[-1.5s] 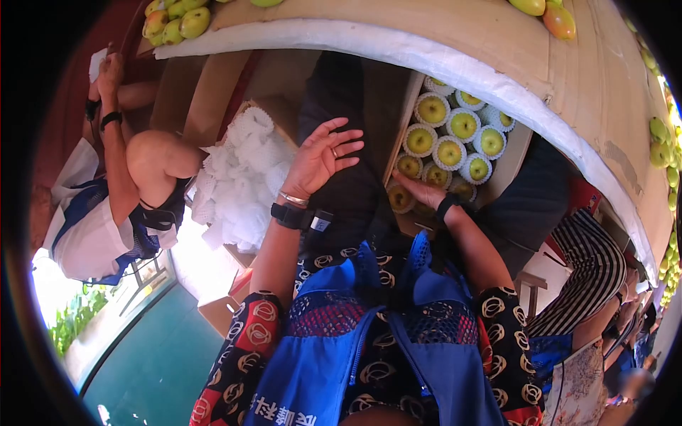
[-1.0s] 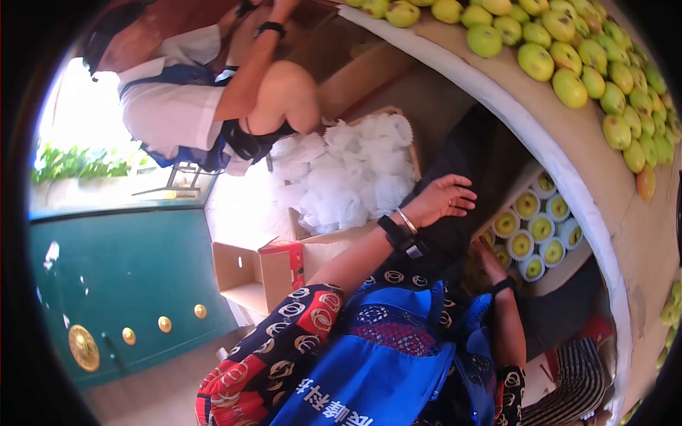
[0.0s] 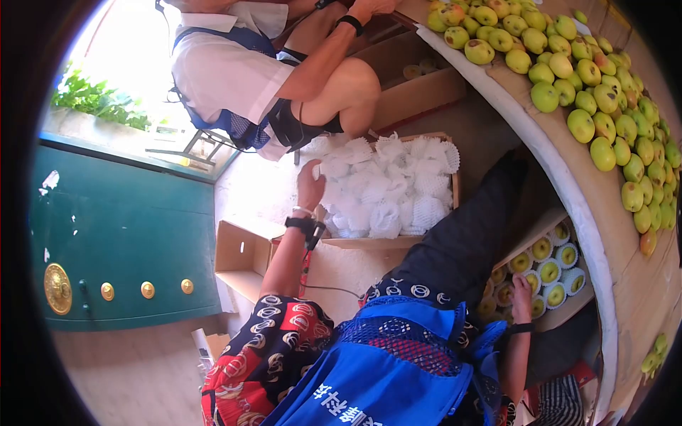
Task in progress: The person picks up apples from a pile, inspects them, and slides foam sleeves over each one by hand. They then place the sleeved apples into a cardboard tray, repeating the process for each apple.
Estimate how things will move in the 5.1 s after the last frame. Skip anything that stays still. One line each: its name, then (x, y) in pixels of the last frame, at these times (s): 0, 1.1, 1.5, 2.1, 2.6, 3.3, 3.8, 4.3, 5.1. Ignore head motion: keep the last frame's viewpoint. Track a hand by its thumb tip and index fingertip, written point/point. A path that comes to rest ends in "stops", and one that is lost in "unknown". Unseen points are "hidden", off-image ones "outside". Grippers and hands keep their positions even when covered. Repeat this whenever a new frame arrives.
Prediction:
white foam net sleeve: hidden hidden hidden hidden hidden (458, 206) (528, 247) (524, 275) (533, 285)
left hand: (321, 177)/(317, 164) (430, 223)/(436, 212) (402, 209)/(404, 200) (446, 191)/(453, 181) (425, 181)/(427, 173) (444, 202)/(441, 189) (436, 221)/(443, 197) (441, 212)/(450, 195) (452, 199)/(445, 180)
right hand: (516, 276)/(514, 273) (555, 287)/(551, 277) (539, 285)/(537, 276) (535, 283)/(534, 274) (527, 284)/(525, 274) (466, 229)/(476, 204) (535, 254)/(533, 248) (531, 283)/(531, 278) (540, 293)/(550, 287)

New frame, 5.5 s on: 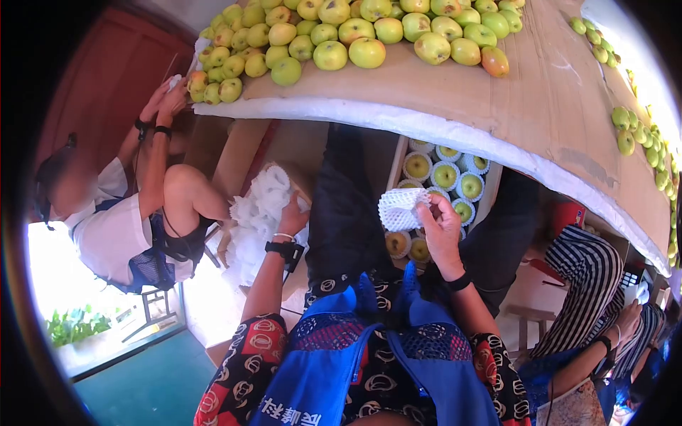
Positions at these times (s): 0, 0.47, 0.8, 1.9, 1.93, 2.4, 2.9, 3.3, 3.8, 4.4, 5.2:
white foam net sleeve: (403, 209) (414, 204) (410, 205) (410, 210) (408, 210) (405, 213) (414, 202) (407, 197) (409, 200) (410, 180) (360, 175)
left hand: (310, 210)/(295, 191) (325, 206)/(311, 186) (418, 212)/(410, 182) (393, 208)/(399, 198) (393, 208)/(400, 199) (378, 195)/(392, 192) (391, 203)/(403, 193) (394, 207)/(400, 196) (394, 214)/(380, 187) (408, 205)/(403, 187) (373, 193)/(372, 184)
right hand: (419, 208)/(421, 198) (431, 207)/(438, 205) (419, 218)/(427, 216) (432, 212)/(428, 209) (432, 213)/(428, 209) (431, 209)/(419, 198) (428, 200)/(420, 189) (409, 208)/(435, 171) (428, 186)/(435, 181) (409, 166)/(416, 155) (483, 59)/(504, 44)

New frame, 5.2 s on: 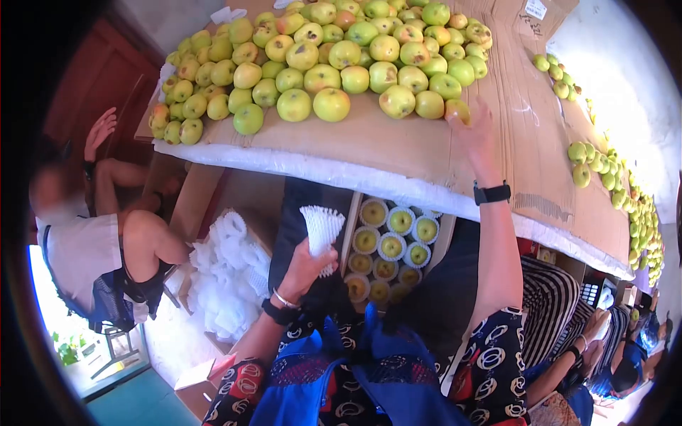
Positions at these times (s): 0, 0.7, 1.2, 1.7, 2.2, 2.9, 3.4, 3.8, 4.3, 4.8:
red-blushed green apple: (457, 112) (478, 185) (451, 239) (418, 252) (409, 254) (398, 246) (383, 254) (387, 245) (374, 228) (366, 245)
white foam net sleeve: (322, 234) (357, 244) (366, 261) (372, 275) (367, 278) (368, 253) (361, 249) (369, 239) (370, 226) (365, 236)
left hand: (335, 252)/(333, 243) (361, 267)/(361, 247) (365, 287)/(369, 264) (368, 294)/(373, 273) (363, 293)/(366, 271) (349, 252)/(347, 239) (362, 259)/(361, 254) (363, 248)/(363, 243) (370, 246)/(360, 226) (363, 260)/(354, 229)
right hand: (447, 117)/(469, 99) (464, 209)/(498, 167) (477, 261)/(449, 226) (429, 275)/(421, 235) (422, 270)/(404, 243) (400, 266)/(403, 233) (378, 276)/(391, 240) (380, 264)/(394, 239) (375, 253)/(386, 224) (386, 252)/(388, 244)

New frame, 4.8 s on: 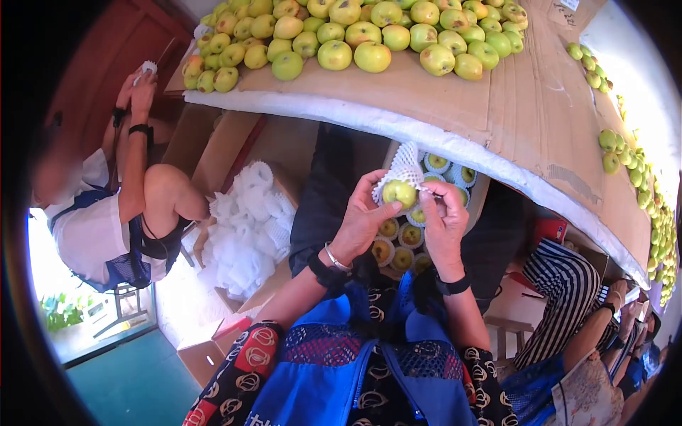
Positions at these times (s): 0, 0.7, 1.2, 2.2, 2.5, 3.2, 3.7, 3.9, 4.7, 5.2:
red-blushed green apple: (400, 193) (399, 191) (424, 189) (417, 214) (397, 207) (383, 210) (387, 215) (382, 212) (384, 206) (385, 214)
white foam net sleeve: (402, 178) (401, 173) (418, 177) (410, 208) (397, 207) (387, 214) (391, 220) (383, 216) (392, 204) (391, 212)
left hand: (398, 203)/(390, 172) (396, 202)/(387, 167) (399, 205)/(403, 196) (390, 167)/(404, 171) (376, 174)/(389, 179) (364, 184)/(383, 180) (370, 182)/(396, 185) (367, 189)/(395, 189) (365, 179)/(393, 186) (373, 188)/(383, 194)
right hand: (422, 197)/(424, 189) (397, 210)/(418, 178) (418, 212)/(432, 184) (417, 214)/(416, 189) (401, 217)/(411, 189) (364, 229)/(386, 183) (370, 231)/(390, 190) (365, 232)/(391, 184) (393, 230)/(427, 177) (409, 214)/(407, 201)

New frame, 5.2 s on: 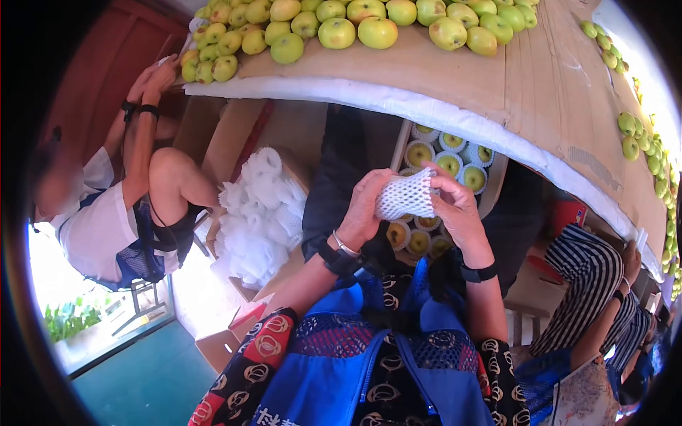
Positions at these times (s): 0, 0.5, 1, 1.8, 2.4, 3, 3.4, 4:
red-blushed green apple: (399, 198) (395, 204) (395, 213) (395, 210) (389, 208) (392, 198) (387, 187) (386, 199)
white foam net sleeve: (405, 196) (399, 204) (395, 214) (392, 212) (388, 211) (392, 198) (385, 190) (384, 202)
left hand: (385, 171)/(396, 177) (401, 193)/(401, 190) (381, 178)/(400, 192) (387, 185)/(415, 173) (374, 185)/(409, 178) (378, 175)/(393, 180) (367, 170)/(389, 170) (362, 179)/(390, 168)
right hand: (425, 198)/(422, 184) (408, 212)/(411, 182) (403, 226)/(405, 190) (424, 198)/(419, 186) (423, 199)/(417, 186) (402, 215)/(412, 197) (401, 212)/(407, 199) (412, 201)/(412, 188)

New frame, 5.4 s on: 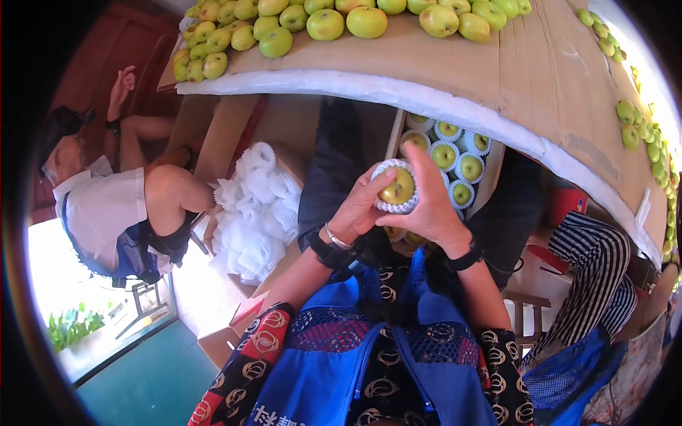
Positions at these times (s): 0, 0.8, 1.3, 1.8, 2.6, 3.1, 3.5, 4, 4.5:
red-blushed green apple: (395, 186) (398, 188) (389, 160) (386, 184) (436, 183) (410, 202) (399, 196) stops
white foam net sleeve: (395, 186) (398, 188) (388, 161) (386, 185) (432, 187) (409, 203) (399, 197) stops
left hand: (393, 171)/(404, 165) (379, 163)/(400, 165) (368, 133)/(398, 136) (373, 161)/(393, 165) (404, 194)/(403, 192) (411, 247)/(414, 235) (407, 248)/(412, 234) (403, 242)/(405, 235) (391, 186)/(397, 183)
right hand: (387, 213)/(408, 148) (382, 206)/(404, 154) (376, 174)/(388, 123) (387, 217)/(411, 147) (429, 191)/(440, 171) (404, 201)/(418, 204) (392, 196)/(413, 188) (392, 202)/(407, 188) (418, 173)/(418, 176)

